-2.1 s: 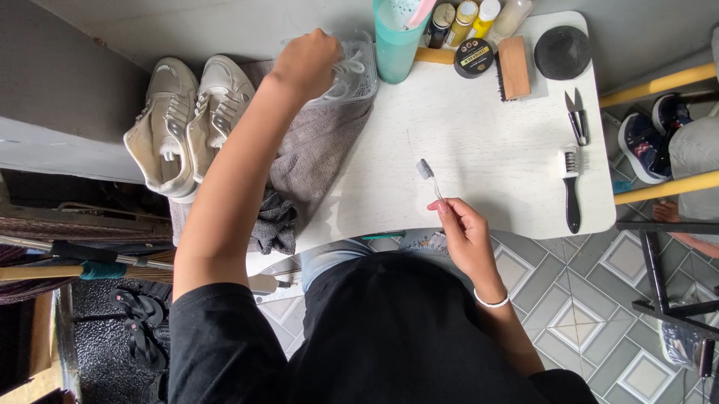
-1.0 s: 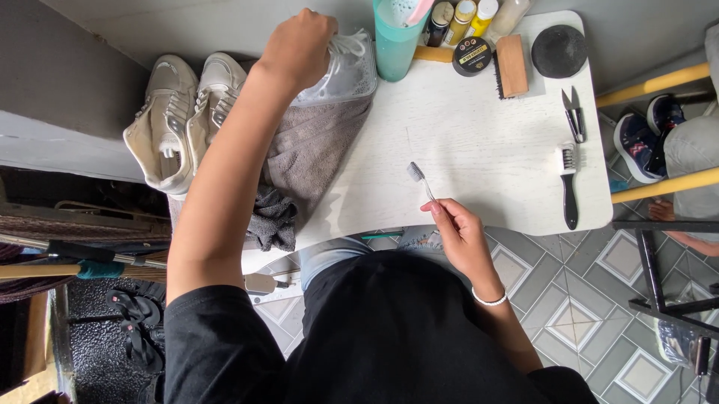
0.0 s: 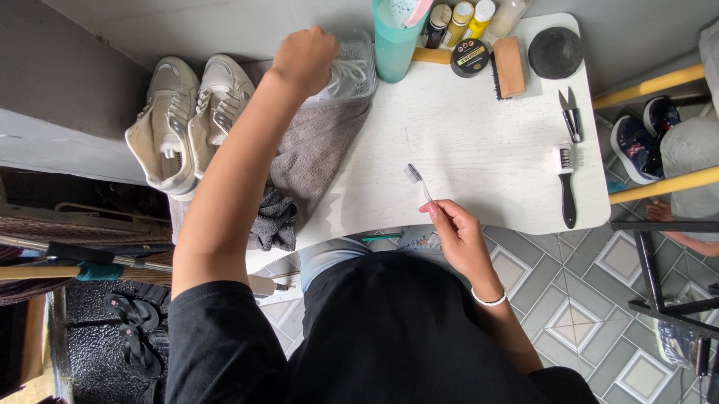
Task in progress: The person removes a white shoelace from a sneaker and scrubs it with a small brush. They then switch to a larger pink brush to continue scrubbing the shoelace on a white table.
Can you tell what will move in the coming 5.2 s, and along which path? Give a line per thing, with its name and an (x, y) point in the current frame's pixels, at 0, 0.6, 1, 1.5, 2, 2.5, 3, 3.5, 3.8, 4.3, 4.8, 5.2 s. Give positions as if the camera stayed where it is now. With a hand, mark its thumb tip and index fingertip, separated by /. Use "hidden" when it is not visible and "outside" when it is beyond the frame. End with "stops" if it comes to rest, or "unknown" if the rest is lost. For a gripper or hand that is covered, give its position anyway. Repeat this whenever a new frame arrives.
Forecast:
white shoelace: (344, 74) (332, 69) (337, 68) (343, 67) (333, 56) (333, 28) (334, 44) (357, 54) (354, 61) (334, 36) (344, 49) (351, 58)
left hand: (314, 60)/(324, 58) (289, 57)/(306, 57) (372, 63)/(312, 60) (347, 86)/(323, 72) (299, 57)/(306, 58) (316, 21)/(320, 10) (319, 48)/(320, 40) (358, 81)/(337, 52) (322, 64)/(332, 56) (325, 36)/(319, 20) (369, 61)/(336, 72) (337, 73)/(332, 54)

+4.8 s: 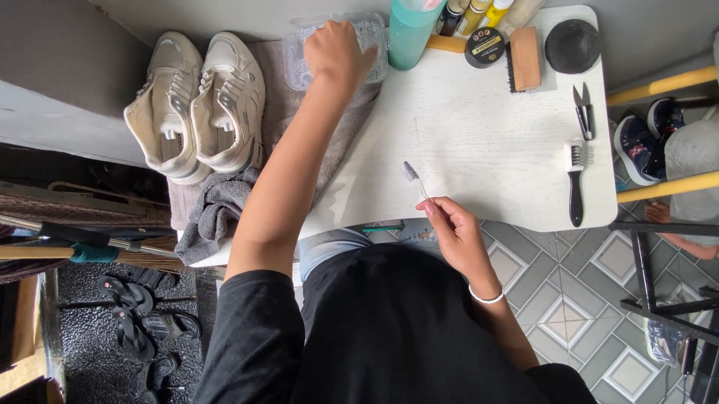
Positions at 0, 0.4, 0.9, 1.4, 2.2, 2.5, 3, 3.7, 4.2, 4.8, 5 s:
small white toothbrush with gray bristles: (425, 193) (428, 193) (425, 193) (427, 192) (427, 194) (425, 192) (427, 192) (433, 191) (377, 87) (353, 53) (364, 55)
white shoelace: (355, 34) (361, 44) (355, 50) (363, 54) (336, 22) (325, 15) (301, 5) outside outside (319, 20) (311, 13)
left hand: (380, 48)/(345, 58) (346, 60)/(341, 38) (366, 83)/(333, 43) (338, 51)/(346, 48) outside/(303, 18) outside/(288, 15) outside outside/(309, 6) outside/(315, 6) outside/(318, 10) outside/(301, 6)
right hand: (429, 205)/(417, 212) (433, 207)/(420, 212) (430, 206)/(419, 212) (431, 205)/(419, 211) (431, 206)/(419, 212) (429, 204)/(417, 211) (432, 204)/(419, 211) (437, 205)/(425, 210) (382, 93)/(389, 115) (361, 60)/(374, 83) (376, 68)/(386, 89)

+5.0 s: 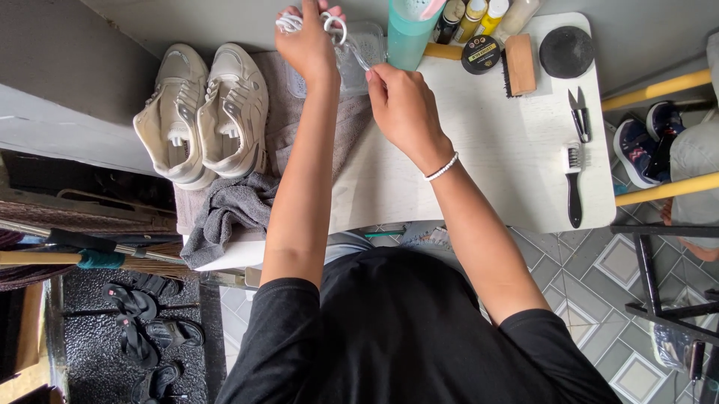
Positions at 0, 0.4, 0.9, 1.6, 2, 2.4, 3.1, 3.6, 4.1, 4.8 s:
small white toothbrush with gray bristles: (364, 64) (369, 95) (358, 59) (397, 97) (467, 153) (442, 157) (432, 179) (439, 174) stops
white shoelace: (312, 25) (315, 18) (309, 29) (311, 33) (422, 137) (427, 141) (419, 148) (425, 151) (429, 145) (428, 127)
left hand: outside/(303, 18) outside/(304, 19) (316, 4)/(309, 31) (330, 8)/(329, 25) (417, 102)/(420, 133) (427, 106)/(436, 119) (423, 107)/(431, 115) (428, 113)/(443, 124) (409, 95)/(409, 129) (397, 95)/(448, 132)
right hand: (376, 76)/(386, 96) (371, 99)/(392, 120) (364, 67)/(373, 93) (406, 106)/(412, 124) (475, 173)/(466, 160) (449, 170)/(442, 163) (442, 196)/(435, 186) (446, 185)/(438, 184) (447, 196)/(447, 191) (449, 191)/(443, 190)

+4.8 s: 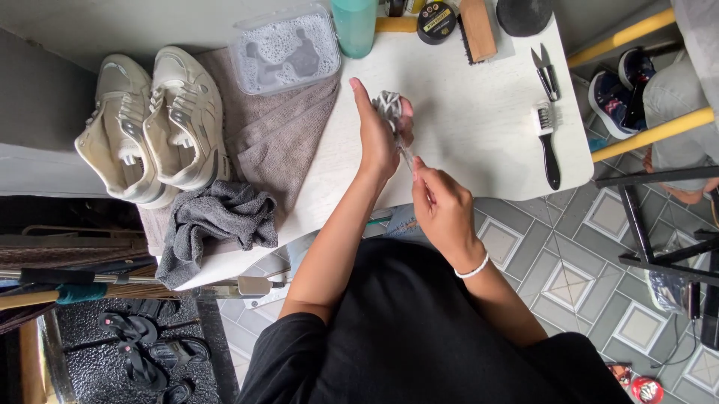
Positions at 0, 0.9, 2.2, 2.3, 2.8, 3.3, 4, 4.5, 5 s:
small white toothbrush with gray bristles: (409, 159) (404, 159) (421, 152) (416, 157) (423, 161) (418, 170) (419, 170) (425, 152) (419, 171)
white shoelace: (389, 110) (387, 123) (406, 136) (402, 135) (404, 125) (393, 138) (401, 137) (408, 130) (404, 132)
left hand: (351, 81)/(410, 112) (375, 100)/(388, 118) (391, 102)/(411, 104) (383, 100)/(403, 106) (395, 90)/(390, 107) (381, 82)/(389, 98) (372, 75)/(383, 109) (398, 89)/(419, 112) (398, 89)/(415, 109)
right hand: (419, 174)/(413, 173) (414, 177)/(407, 178) (429, 164)/(421, 167) (425, 171)/(416, 177) (430, 183)/(419, 181) (426, 191)/(418, 190) (427, 188)/(421, 188) (434, 166)/(429, 169) (430, 181)/(424, 185)

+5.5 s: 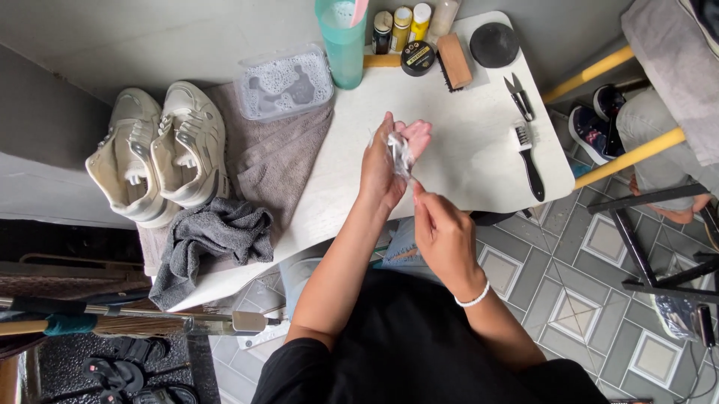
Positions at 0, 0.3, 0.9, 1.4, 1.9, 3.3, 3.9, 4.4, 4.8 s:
small white toothbrush with gray bristles: (410, 178) (414, 171) (412, 170) (405, 191) (399, 173) (406, 185) (426, 180) (398, 182) (411, 166)
white shoelace: (398, 153) (393, 152) (401, 155) (387, 157) (388, 150) (386, 153) (370, 146) (388, 155) (398, 154)
left hand: (389, 114)/(405, 130) (373, 115)/(399, 135) (388, 128)/(404, 135) (371, 121)/(388, 126) (364, 121)/(391, 129) (355, 101)/(363, 135) (368, 116)/(378, 126) (360, 115)/(386, 134) (390, 135)/(404, 147)
right hand: (418, 194)/(412, 199) (423, 185)/(417, 189) (416, 183)/(411, 189) (411, 205)/(407, 208) (407, 186)/(402, 189) (413, 203)/(405, 198) (434, 194)/(427, 197) (407, 198)/(402, 202) (416, 177)/(409, 184)

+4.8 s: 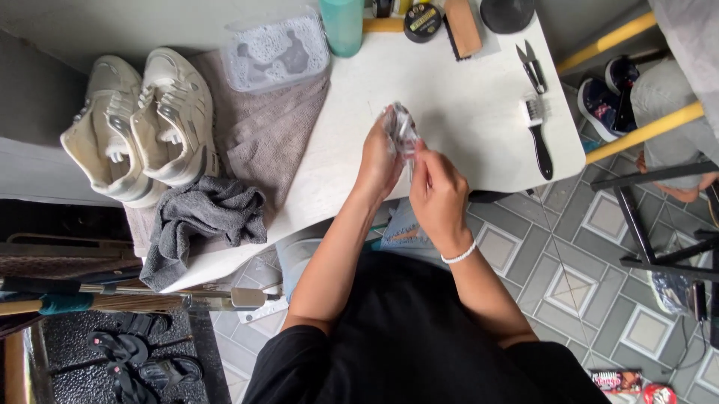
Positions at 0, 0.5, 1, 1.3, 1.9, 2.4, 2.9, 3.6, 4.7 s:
small white toothbrush with gray bristles: (413, 141) (406, 153) (419, 166) (417, 158) (453, 148) (420, 154) (416, 156) (435, 146) (444, 158)
white shoelace: (400, 128) (394, 127) (373, 118) (394, 123) (398, 140) (400, 138) (397, 138) (398, 138) (403, 128)
left hand: (391, 108)/(406, 121) (378, 100)/(398, 108) (383, 78)/(371, 107) (390, 95)/(391, 123) (440, 165)/(401, 100) (390, 160)/(385, 142) (389, 166)/(392, 160) (400, 171)/(378, 145) (403, 144)/(408, 117)
right hand: (418, 153)/(412, 161) (413, 169)/(405, 174) (427, 184)/(421, 182) (427, 177)/(419, 170) (463, 165)/(456, 162) (425, 169)/(422, 172) (431, 169)/(424, 172) (442, 161)/(436, 163) (454, 170)/(449, 168)

